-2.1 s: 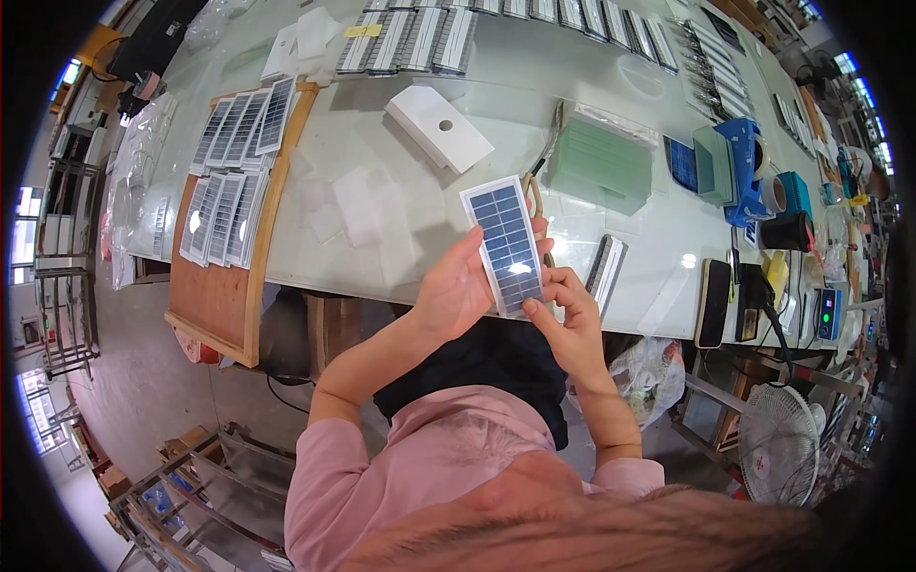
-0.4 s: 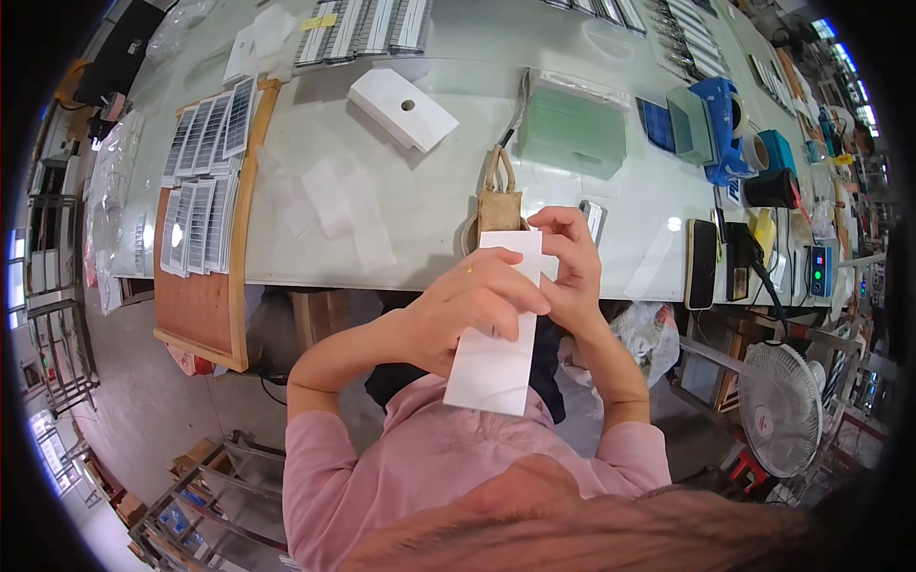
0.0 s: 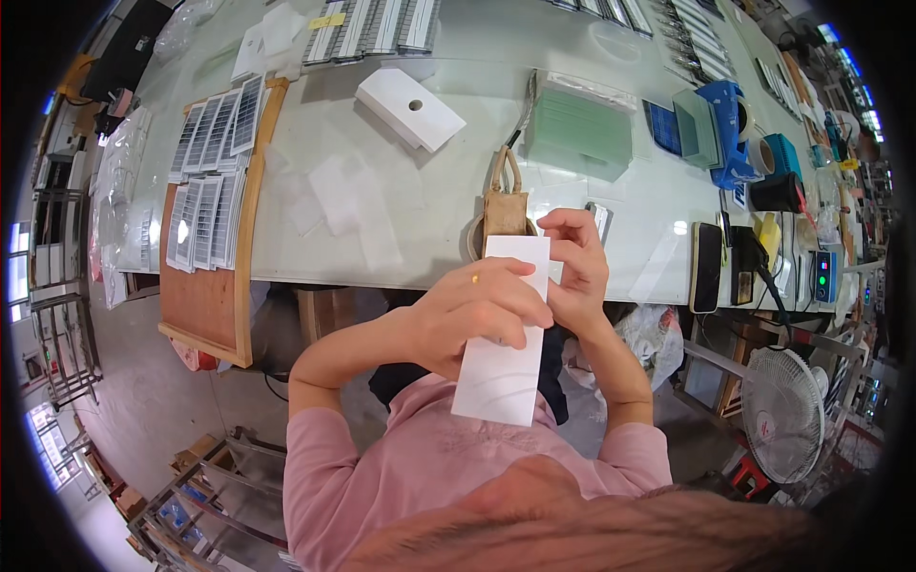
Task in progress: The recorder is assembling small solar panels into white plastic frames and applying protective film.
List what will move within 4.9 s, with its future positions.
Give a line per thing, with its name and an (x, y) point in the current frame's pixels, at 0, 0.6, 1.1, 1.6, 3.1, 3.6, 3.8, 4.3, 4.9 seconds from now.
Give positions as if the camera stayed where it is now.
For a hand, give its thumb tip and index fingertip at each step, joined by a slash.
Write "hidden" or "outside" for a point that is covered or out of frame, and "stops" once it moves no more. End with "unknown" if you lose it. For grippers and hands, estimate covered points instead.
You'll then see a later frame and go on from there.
small blue solar panel with white backing: (504, 329) (477, 210) (479, 210) (488, 232) (512, 274) (500, 253) (499, 253) (416, 265) (183, 218)
left hand: (517, 372)/(516, 341) (471, 234)/(493, 188) (469, 220)/(500, 183) (482, 260)/(515, 220) (505, 269)/(515, 249) (478, 257)/(460, 268) (477, 261)/(460, 259) (390, 273)/(395, 253) (175, 234)/(176, 224)
right hand: (521, 269)/(527, 248) (509, 269)/(516, 266) (510, 270)/(518, 271) (522, 277)/(532, 248) (541, 279)/(552, 229) (536, 236)/(554, 238) (538, 238)/(558, 227) (549, 220)/(566, 188) (593, 155)/(591, 136)

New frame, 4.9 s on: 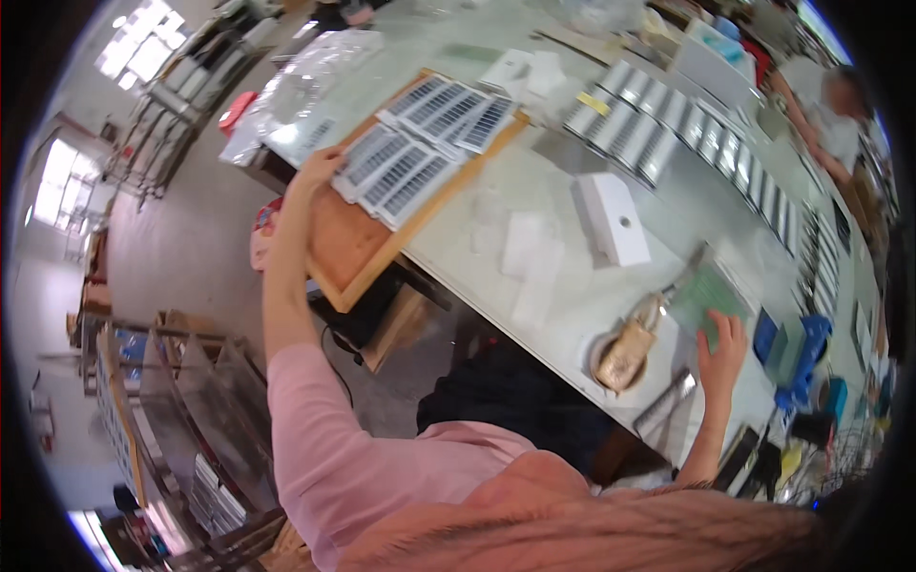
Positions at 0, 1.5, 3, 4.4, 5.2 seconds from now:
clear rectangular glass sheet: hidden (595, 378) (620, 351) hidden hidden
solar cell strip, blue with silver back: hidden hidden (660, 401) (619, 357) (618, 357)
left hand: (339, 158)/(343, 152) (596, 353)/(599, 335) (570, 385)/(586, 385) (561, 412)/(572, 405) (565, 406)/(571, 402)
right hand: (706, 331)/(713, 315) (619, 371)/(630, 360) (670, 397)/(698, 375) (640, 343)/(654, 328) (635, 344)/(656, 328)

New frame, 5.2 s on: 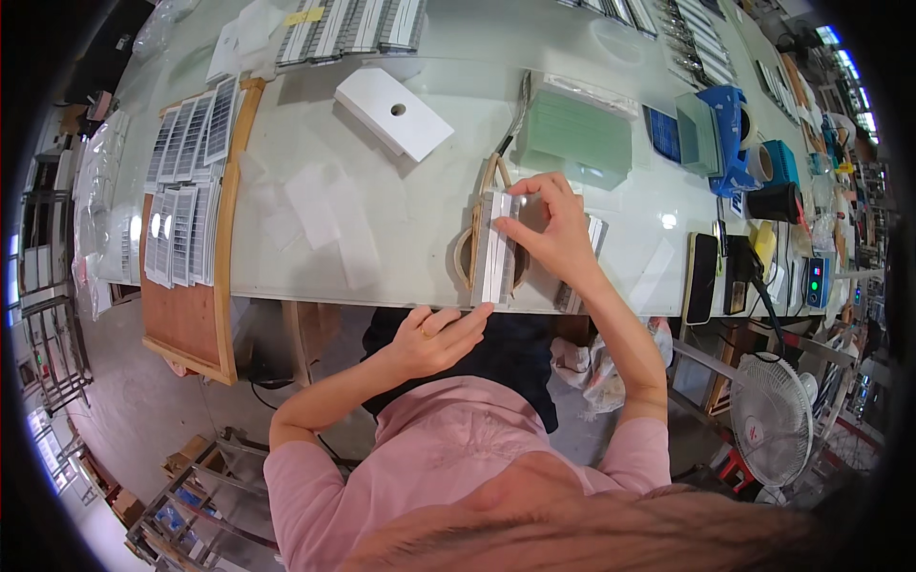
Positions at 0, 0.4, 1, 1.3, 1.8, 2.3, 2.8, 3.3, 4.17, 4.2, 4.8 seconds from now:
solar cell strip, blue with silver back: (495, 247) (495, 249) (497, 249) (495, 246) (495, 264) hidden hidden hidden (487, 263) stops
white backing sheet with round hole: (396, 110) (396, 110) (396, 110) (396, 111) (484, 172) (496, 249) (495, 249) (497, 246) hidden hidden hidden
left hand: (473, 328)/(475, 322) (470, 327)/(474, 320) (455, 289)/(461, 280) (430, 158)/(407, 136) (450, 246)/(467, 234) (460, 310)/(468, 308) (457, 312)/(467, 310) (468, 301)/(480, 287) (469, 270)/(442, 235) (468, 271)/(442, 236) (471, 264)/(457, 233)
right hand: (503, 225)/(518, 194) (501, 226)/(515, 198) (498, 224)/(511, 204) (500, 224)/(509, 212) (529, 197)/(519, 204) (509, 243)/(529, 246) (508, 244)/(528, 248) (492, 313)/(508, 288) (521, 246)/(546, 232) (521, 246)/(546, 229) (520, 244)/(547, 218)

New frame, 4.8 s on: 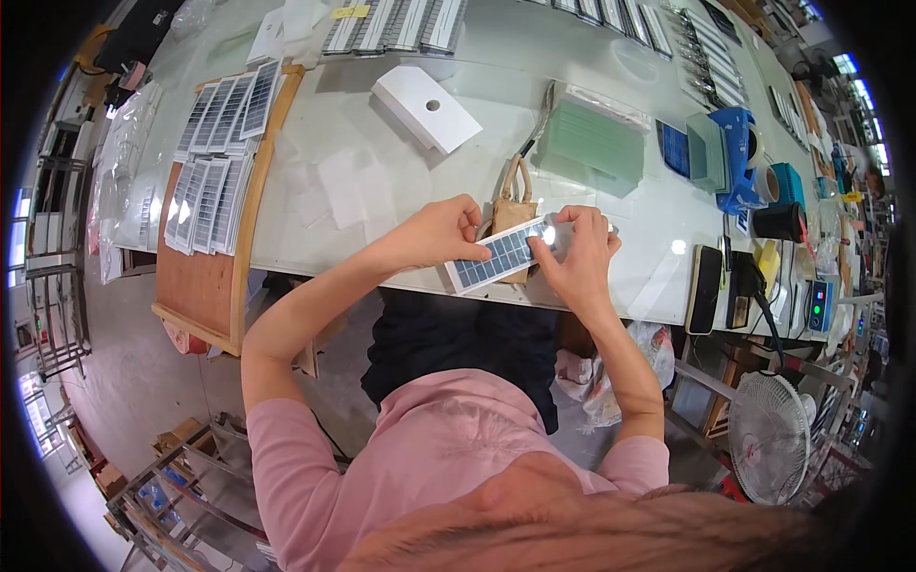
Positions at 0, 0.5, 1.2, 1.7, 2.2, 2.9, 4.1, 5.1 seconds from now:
solar cell strip, blue with silver back: (499, 255) (388, 260) (182, 207) (175, 209) stops
translucent protective film strip: hidden hidden hidden hidden hidden hidden (282, 146) (412, 197)
left hand: (486, 257)/(475, 228) (361, 268)/(370, 236) (174, 219)/(176, 199) (291, 148)/(292, 144) (277, 150)/(279, 141) (285, 151)/(285, 145) (260, 275)/(241, 287) (383, 226)/(389, 213)
right hand: (534, 242)/(561, 219) (571, 210)/(596, 185) (620, 159)/(622, 146) (560, 207)/(578, 153) (534, 232)/(545, 203) (529, 248)/(558, 183) (291, 139)/(299, 144) (431, 188)/(438, 174)

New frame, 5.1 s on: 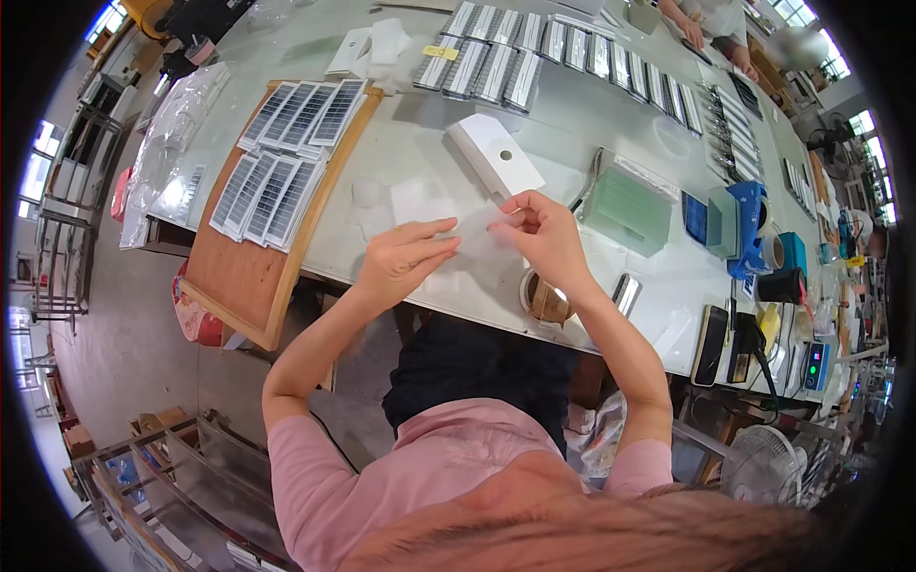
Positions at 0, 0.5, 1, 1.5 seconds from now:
translucent protective film strip: (477, 232) (491, 239) (495, 281) (515, 305)
left hand: (446, 252)/(455, 242) (421, 234)/(431, 227) (480, 295)/(486, 260) (525, 309)/(513, 271)
right hand: (495, 226)/(500, 215) (505, 205)/(503, 204) (522, 229)/(520, 224) (530, 310)/(535, 301)

